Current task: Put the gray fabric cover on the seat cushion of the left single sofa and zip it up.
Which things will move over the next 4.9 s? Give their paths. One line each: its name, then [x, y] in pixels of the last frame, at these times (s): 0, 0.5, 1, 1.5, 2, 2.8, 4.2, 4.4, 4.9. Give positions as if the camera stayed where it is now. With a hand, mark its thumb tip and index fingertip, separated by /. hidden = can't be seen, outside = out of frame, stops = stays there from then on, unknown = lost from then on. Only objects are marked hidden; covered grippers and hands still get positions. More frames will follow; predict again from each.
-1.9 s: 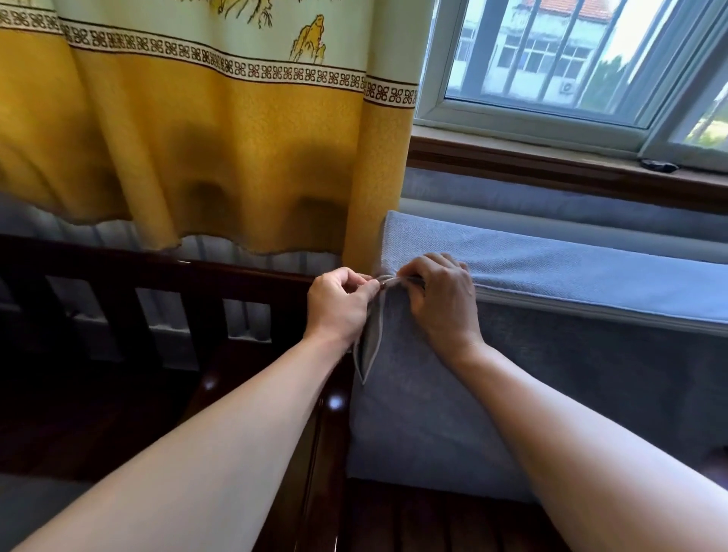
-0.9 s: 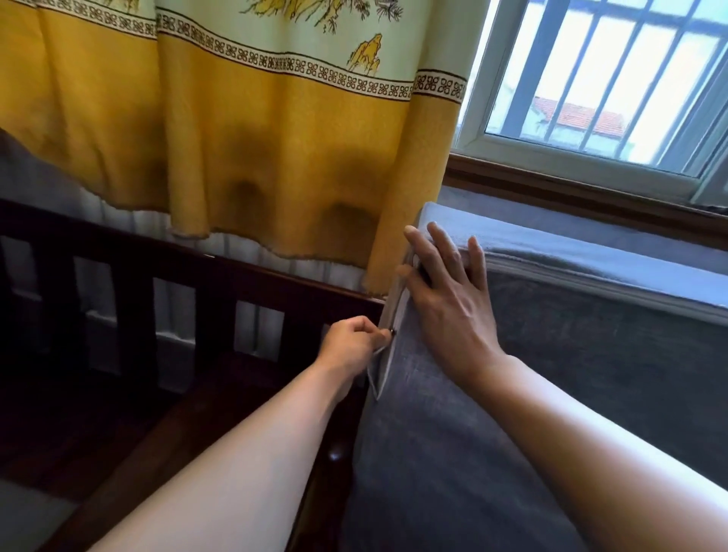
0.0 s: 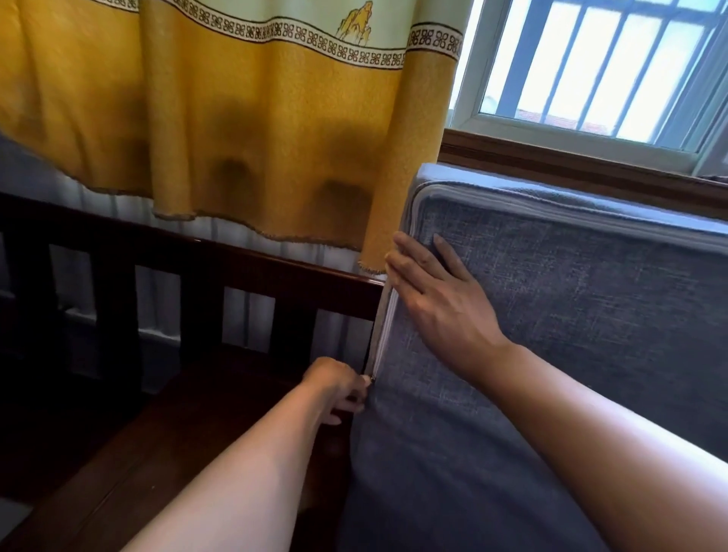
blue-gray covered seat cushion: [557, 353] [582, 373] [670, 374] [603, 375] [630, 401] outside outside outside outside
left hand: [362, 390]/[369, 389] [380, 359]/[353, 337] [481, 252]/[492, 189] [663, 228]/[681, 212] outside unknown
right hand: [412, 288]/[396, 260] [414, 283]/[397, 280] [639, 288]/[617, 216] outside outside unknown

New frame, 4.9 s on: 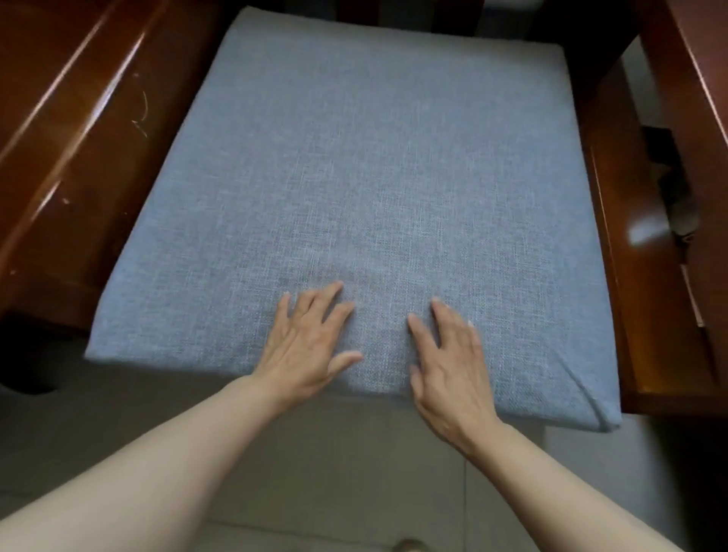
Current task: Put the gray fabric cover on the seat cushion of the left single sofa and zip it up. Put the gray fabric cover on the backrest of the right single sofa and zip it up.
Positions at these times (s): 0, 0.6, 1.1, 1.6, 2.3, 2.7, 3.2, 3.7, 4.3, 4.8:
blue-gray covered seat cushion: [381, 211] [375, 214] [394, 217] [383, 222] [374, 221] stops
left hand: [365, 353]/[352, 300] [367, 332]/[361, 284] [247, 412]/[238, 328] [287, 345]/[324, 290] [283, 398]/[292, 323] unknown
right hand: [420, 372]/[417, 315] [474, 322]/[515, 295] [375, 408]/[349, 336] [391, 343]/[359, 302] [437, 390]/[432, 327] unknown

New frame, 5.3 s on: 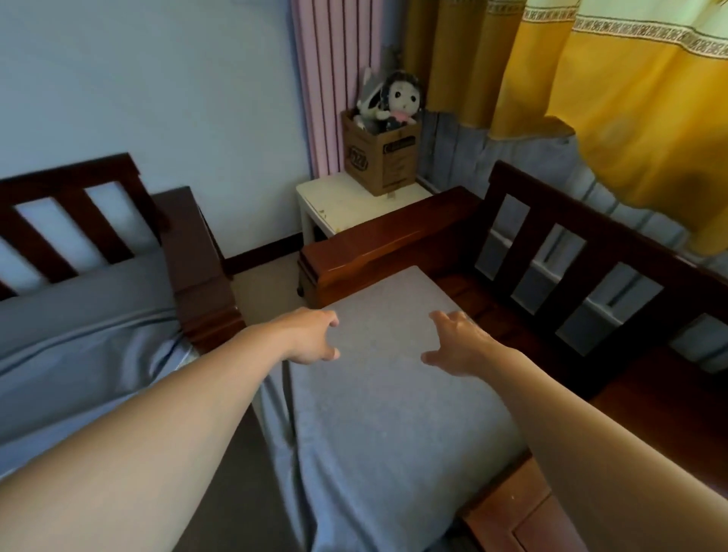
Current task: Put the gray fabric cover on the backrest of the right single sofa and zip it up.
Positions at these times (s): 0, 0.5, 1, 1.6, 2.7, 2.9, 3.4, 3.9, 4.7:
loose gray fabric cushion cover: [387, 410] [387, 410] [387, 410] [387, 410] [387, 410] [361, 403] [379, 419] [413, 447] [420, 457]
left hand: [340, 351]/[338, 320] [346, 288]/[357, 273] [358, 290]/[378, 274] [319, 310]/[342, 300] [276, 516]/[310, 513] [301, 540]/outside outside outside outside
right hand: [418, 351]/[427, 308] [386, 299]/[408, 273] [389, 317]/[425, 295] [354, 345]/[391, 337] outside outside outside outside outside

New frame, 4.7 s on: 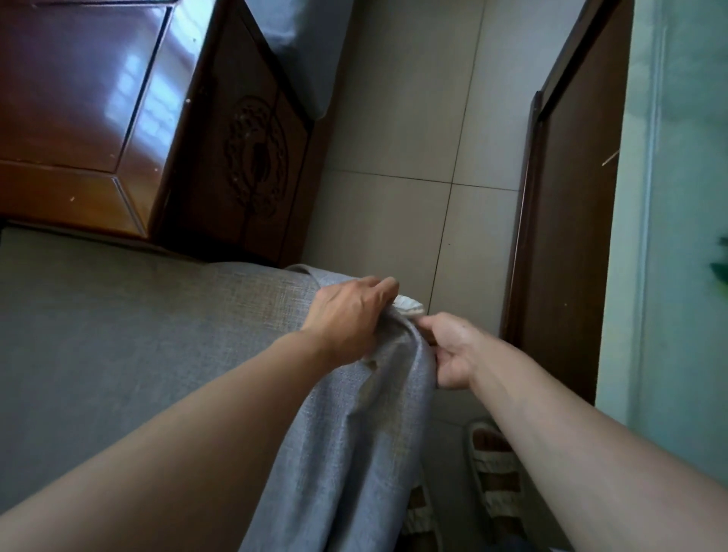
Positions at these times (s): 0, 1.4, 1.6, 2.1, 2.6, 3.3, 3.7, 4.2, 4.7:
loose gray fabric cushion cover: [182, 353] [183, 357] [185, 355] [194, 352] [209, 329] [225, 307] [373, 388] [377, 392] [374, 397]
left hand: [373, 309]/[388, 296] [375, 316]/[372, 327] [380, 321]/[383, 317] [389, 312]/[391, 311] [402, 290]/[414, 289] [411, 286]/[409, 286] [409, 301]/[404, 301] [410, 299]/[407, 302] [405, 304]/[392, 301]
right hand: [400, 324]/[392, 341] [414, 309]/[415, 320] [415, 314]/[409, 323] [402, 329]/[410, 336] [438, 310]/[439, 318] [426, 322]/[424, 332] [421, 335]/[419, 344] [415, 313]/[412, 329] [426, 323]/[413, 347]

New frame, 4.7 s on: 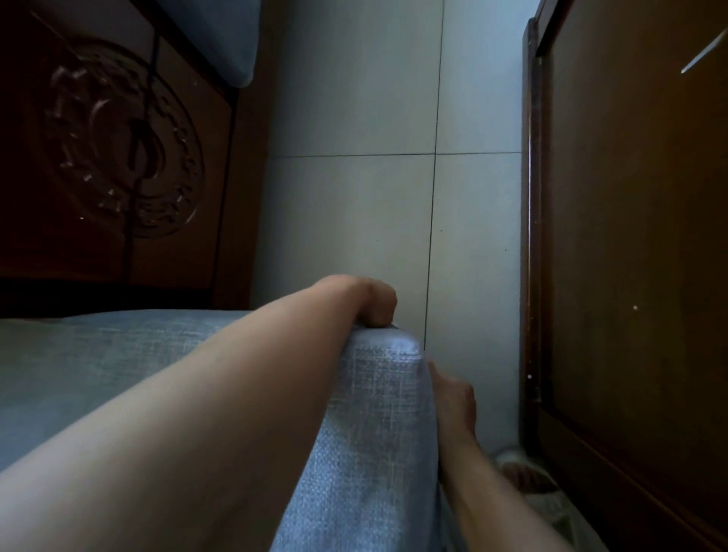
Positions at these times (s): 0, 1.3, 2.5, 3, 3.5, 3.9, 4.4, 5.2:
loose gray fabric cushion cover: [370, 444] outside outside outside outside outside outside hidden
cream checked seat cushion: [364, 455] [364, 455] [364, 455] [364, 455] outside outside outside outside
left hand: [392, 324]/[374, 321] outside/[297, 465] outside outside outside outside outside unknown
right hand: [423, 350]/[410, 385] [375, 471]/[410, 341] outside outside outside outside outside unknown

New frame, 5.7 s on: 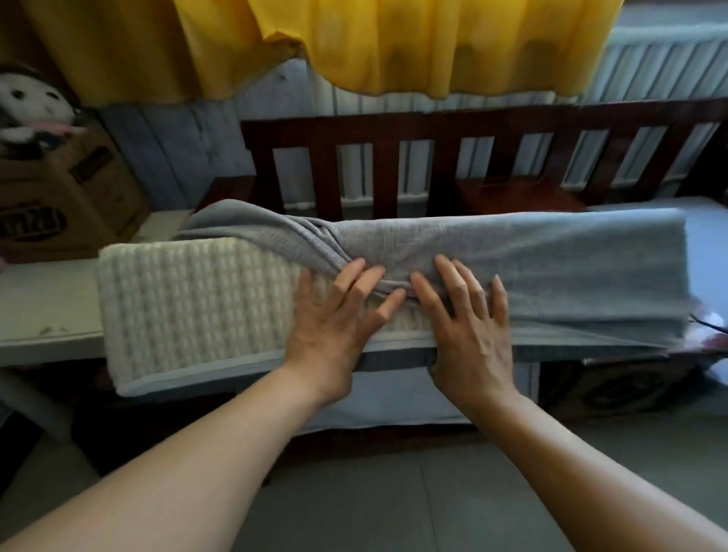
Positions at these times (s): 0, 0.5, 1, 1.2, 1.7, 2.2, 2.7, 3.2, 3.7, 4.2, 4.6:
loose gray fabric cushion cover: [478, 256] [460, 103] [437, 26] [433, 16] [431, 3] [426, 3] outside [405, 2] [429, 1] [430, 9] [429, 3]
cream checked seat cushion: [307, 302] [305, 216] [332, 169] [331, 163] [343, 161] [338, 164] [322, 170] stops
left hand: [343, 363]/[397, 282] [355, 205]/[375, 113] [345, 108]/[361, 33] [344, 95]/[358, 24] [344, 72]/[352, 17] [350, 22]/[348, 17] [348, 30]/[345, 19] [337, 15]/[346, 11] [398, 0]/[402, 9] [450, 23]/[458, 11] [450, 14]/[451, 14]
right hand: [437, 348]/[422, 272] [402, 197]/[392, 110] [379, 95]/[371, 29] [375, 81]/[368, 22] [362, 32]/[364, 17] [380, 24]/[379, 22] [371, 18]/[379, 19] [425, 12]/[421, 8] [459, 19]/[456, 14] [521, 13]/[516, 24] [516, 44]/[520, 38]

